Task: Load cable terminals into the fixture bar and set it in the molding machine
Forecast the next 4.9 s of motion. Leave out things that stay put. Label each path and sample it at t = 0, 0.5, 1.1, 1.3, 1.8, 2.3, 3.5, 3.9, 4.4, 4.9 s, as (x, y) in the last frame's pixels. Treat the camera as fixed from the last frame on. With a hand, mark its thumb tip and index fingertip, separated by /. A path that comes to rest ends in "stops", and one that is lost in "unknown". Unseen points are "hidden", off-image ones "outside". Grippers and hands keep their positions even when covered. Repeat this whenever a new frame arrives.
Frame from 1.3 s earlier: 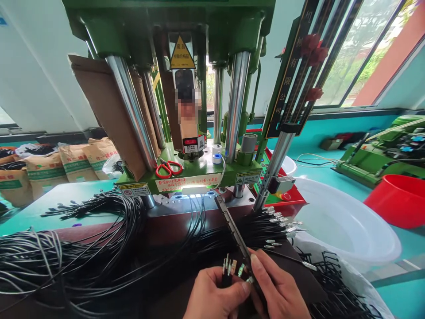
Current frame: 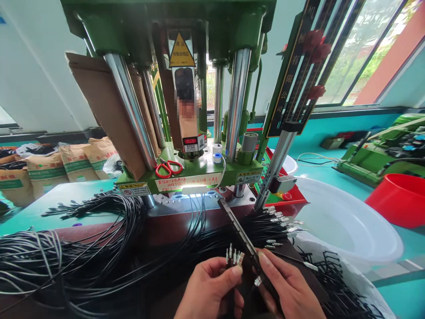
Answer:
dark metal fixture bar: (248, 248) (250, 248) (251, 247) (251, 247) (248, 248) (247, 250) (248, 253) (245, 254) (242, 258) (249, 256)
bunch of black cables with metal terminals: (233, 264) (230, 257) (230, 258) (227, 259) (225, 261) (227, 264) (219, 262) (221, 266) (222, 269) (219, 265)
left hand: (242, 269)/(241, 271) (232, 262)/(234, 252) (238, 269)/(234, 257) (239, 269)/(233, 265) (251, 265)/(239, 272) (251, 267)/(240, 278) (233, 256)/(227, 260) (243, 260)/(234, 273) (242, 265)/(234, 276) (229, 260)/(225, 259)
right hand: (258, 255)/(246, 256) (262, 254)/(249, 254) (263, 256)/(252, 253) (264, 252)/(249, 258) (259, 256)/(248, 260) (255, 256)/(242, 258) (259, 256)/(248, 259) (253, 259)/(242, 266) (250, 266)/(238, 268) (259, 265)/(247, 251)

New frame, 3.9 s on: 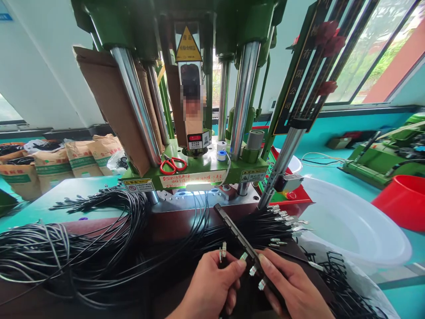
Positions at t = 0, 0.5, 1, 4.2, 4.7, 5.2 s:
dark metal fixture bar: (250, 251) (247, 254) (254, 253) hidden hidden (243, 273)
bunch of black cables with metal terminals: (226, 262) (227, 264) (224, 260) (231, 284) (232, 288) (234, 295)
left hand: (248, 257)/(238, 270) (246, 262)/(238, 272) (233, 257)/(229, 255) (220, 260)/(213, 271) (222, 262)/(215, 275) (207, 268)/(201, 284)
right hand: (259, 257)/(247, 263) (255, 264)/(242, 265) (264, 263)/(251, 248) unknown

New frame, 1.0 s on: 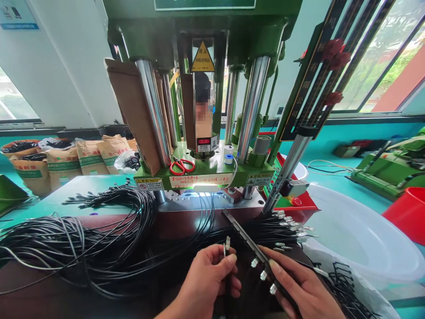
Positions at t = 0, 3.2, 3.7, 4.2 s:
dark metal fixture bar: (259, 255) hidden hidden (247, 274)
bunch of black cables with metal terminals: (229, 260) (236, 284) (237, 288) (239, 295)
left hand: (240, 256)/(235, 255) (226, 258)/(219, 269) (228, 261)/(221, 274) (215, 264)/(208, 280)

